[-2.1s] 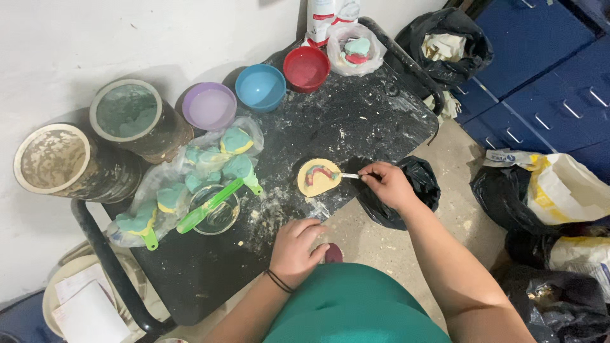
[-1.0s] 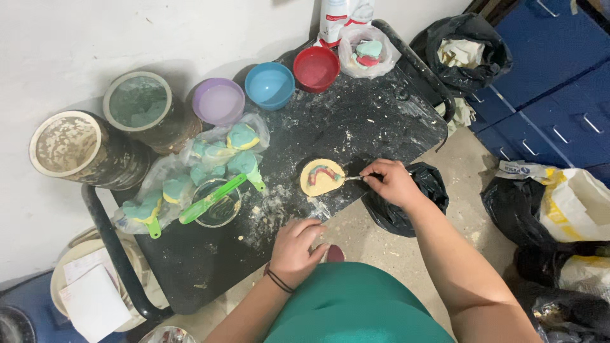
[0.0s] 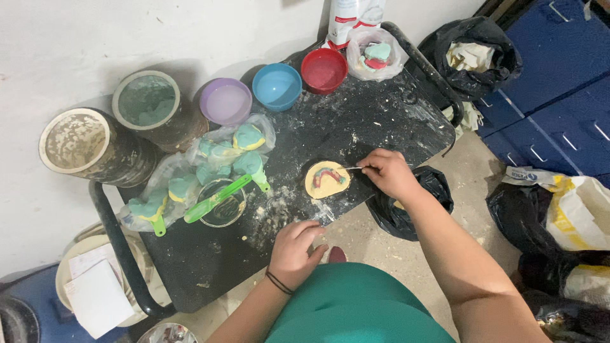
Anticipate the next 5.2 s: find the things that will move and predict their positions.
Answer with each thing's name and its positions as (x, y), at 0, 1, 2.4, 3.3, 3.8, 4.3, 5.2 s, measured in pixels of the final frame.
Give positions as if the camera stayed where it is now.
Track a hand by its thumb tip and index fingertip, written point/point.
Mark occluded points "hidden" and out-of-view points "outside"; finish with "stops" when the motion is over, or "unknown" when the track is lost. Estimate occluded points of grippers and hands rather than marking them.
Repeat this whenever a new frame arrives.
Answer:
thin metal spatula: (356, 168) (361, 180) (291, 197) (355, 196) (350, 201) (335, 213) (327, 190)
left hand: (326, 244)/(324, 231) (327, 244)/(326, 231) (243, 217)/(214, 174) (297, 259)/(295, 227) (294, 263)/(294, 242) (285, 266)/(285, 249) (255, 225)/(223, 179)
right hand: (363, 170)/(358, 166) (371, 184)/(366, 179) (298, 206)/(295, 194) (363, 208)/(362, 198) (354, 209)/(354, 203) (335, 218)/(336, 211) (325, 196)/(328, 191)

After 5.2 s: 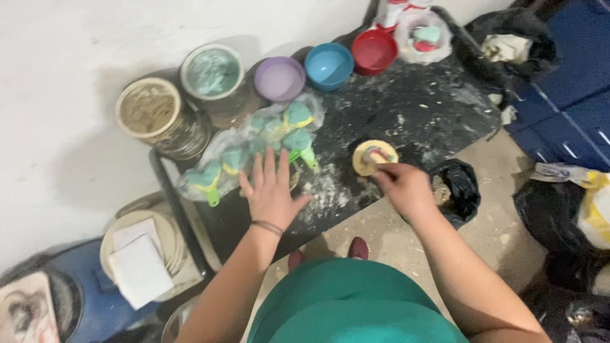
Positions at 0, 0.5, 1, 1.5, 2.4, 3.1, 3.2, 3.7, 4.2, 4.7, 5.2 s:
yellow plaster dental model: (375, 157) (374, 155) (364, 167) (364, 167) (364, 167) (364, 167) (364, 167) (364, 171) (363, 165) (366, 161) (366, 161)
thin metal spatula: (378, 168) (413, 167) (397, 146) (396, 164) (363, 195) (330, 190) (362, 180) (404, 192) (409, 153) (405, 165) (410, 162)
left hand: (310, 197)/(283, 151) (384, 192)/(355, 131) (379, 236)/(376, 209) (367, 234)/(371, 219) (314, 207)/(308, 184) (292, 194)/(269, 150) (297, 200)/(273, 154) (370, 197)/(347, 138) (365, 209)/(339, 159) (354, 209)/(334, 169) (351, 206)/(338, 171)
right hand: (377, 173)/(378, 169) (409, 159)/(402, 167) (402, 155)/(395, 147) (404, 167)/(399, 162) (366, 205)/(362, 194) (340, 205)/(335, 198) (366, 190)/(367, 182) (407, 179)/(398, 182) (406, 152)/(399, 155) (408, 174)/(405, 163) (412, 174)/(412, 163)

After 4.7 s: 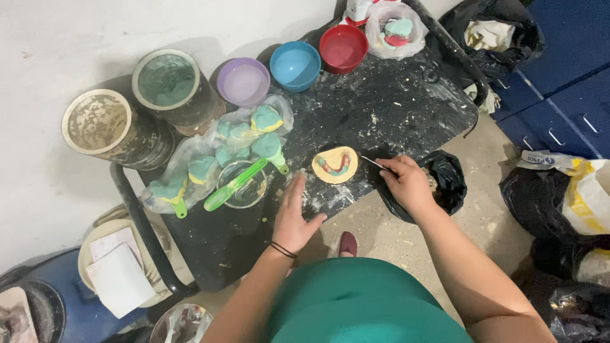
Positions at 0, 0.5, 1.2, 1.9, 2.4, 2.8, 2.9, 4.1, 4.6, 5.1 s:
yellow plaster dental model: (335, 165) (335, 165) (338, 163) (335, 163) (335, 163) (335, 163) (335, 163) (348, 161) (342, 162) (327, 169)
thin metal spatula: (377, 165) (382, 161) (370, 165) (365, 166) (318, 202) (264, 190) (273, 193) (394, 130) (394, 130) (367, 159)
left hand: (323, 214)/(301, 174) (321, 210)/(306, 175) (337, 189)/(325, 157) (332, 206)/(313, 162) (292, 215)/(270, 172) (261, 198)/(235, 152) (263, 194)/(234, 151) (347, 185)/(343, 127) (348, 183)/(326, 137) (330, 221)/(291, 186)
right hand: (381, 174)/(378, 162) (385, 173)/(385, 162) (375, 178)/(374, 166) (379, 180)/(373, 169) (329, 214)/(321, 201) (281, 204)/(269, 191) (296, 206)/(280, 194) (447, 220)/(445, 206) (404, 139)/(403, 123) (382, 171)/(377, 160)

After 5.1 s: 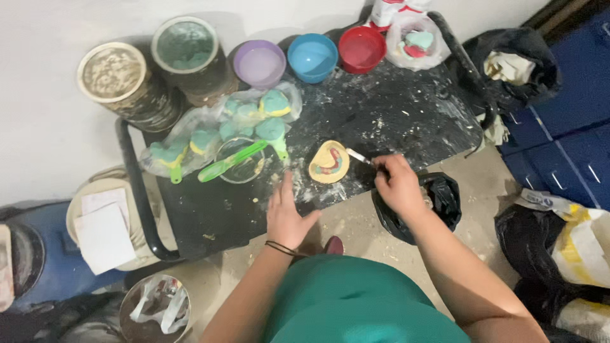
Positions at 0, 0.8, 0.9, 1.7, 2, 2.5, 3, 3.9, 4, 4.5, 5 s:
thin metal spatula: (366, 160) hidden hidden (343, 187) (338, 185) (334, 174) (337, 168) (338, 183) (338, 183) (341, 186) (327, 184)
left hand: (318, 213)/(287, 172) (244, 184)/(233, 135) (245, 184)/(232, 136) (286, 238)/(293, 208) (296, 256)/(305, 235) (287, 252)/(296, 233) stops
right hand: (379, 175)/(375, 164) (264, 149)/(266, 157) (265, 152)/(266, 160) (353, 196)/(352, 188) (348, 189)/(346, 184) (348, 176)/(344, 173) (353, 169)/(351, 168) (348, 193)/(346, 185) (349, 192)/(346, 185) (348, 193)/(346, 185) (337, 193)/(335, 185)

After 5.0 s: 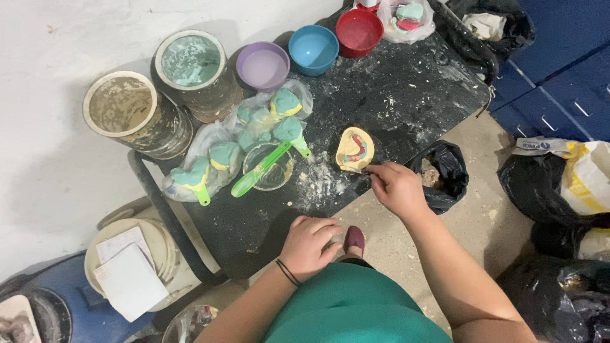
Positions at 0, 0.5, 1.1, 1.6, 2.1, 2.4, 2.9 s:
thin metal spatula: (360, 171) (364, 168) (374, 170) (377, 170) (287, 171) (305, 173) (303, 174)
left hand: (340, 246)/(342, 229) (338, 244)/(341, 228) (339, 245)/(343, 229) (341, 247)/(342, 231) (298, 178)/(263, 133) (293, 178)/(263, 130) (292, 175)/(266, 130)
right hand: (373, 177)/(369, 170) (375, 176)/(372, 168) (383, 175)/(379, 168) (385, 177)/(382, 170) (308, 180)/(298, 173) (326, 181)/(317, 175) (319, 177)/(319, 174)

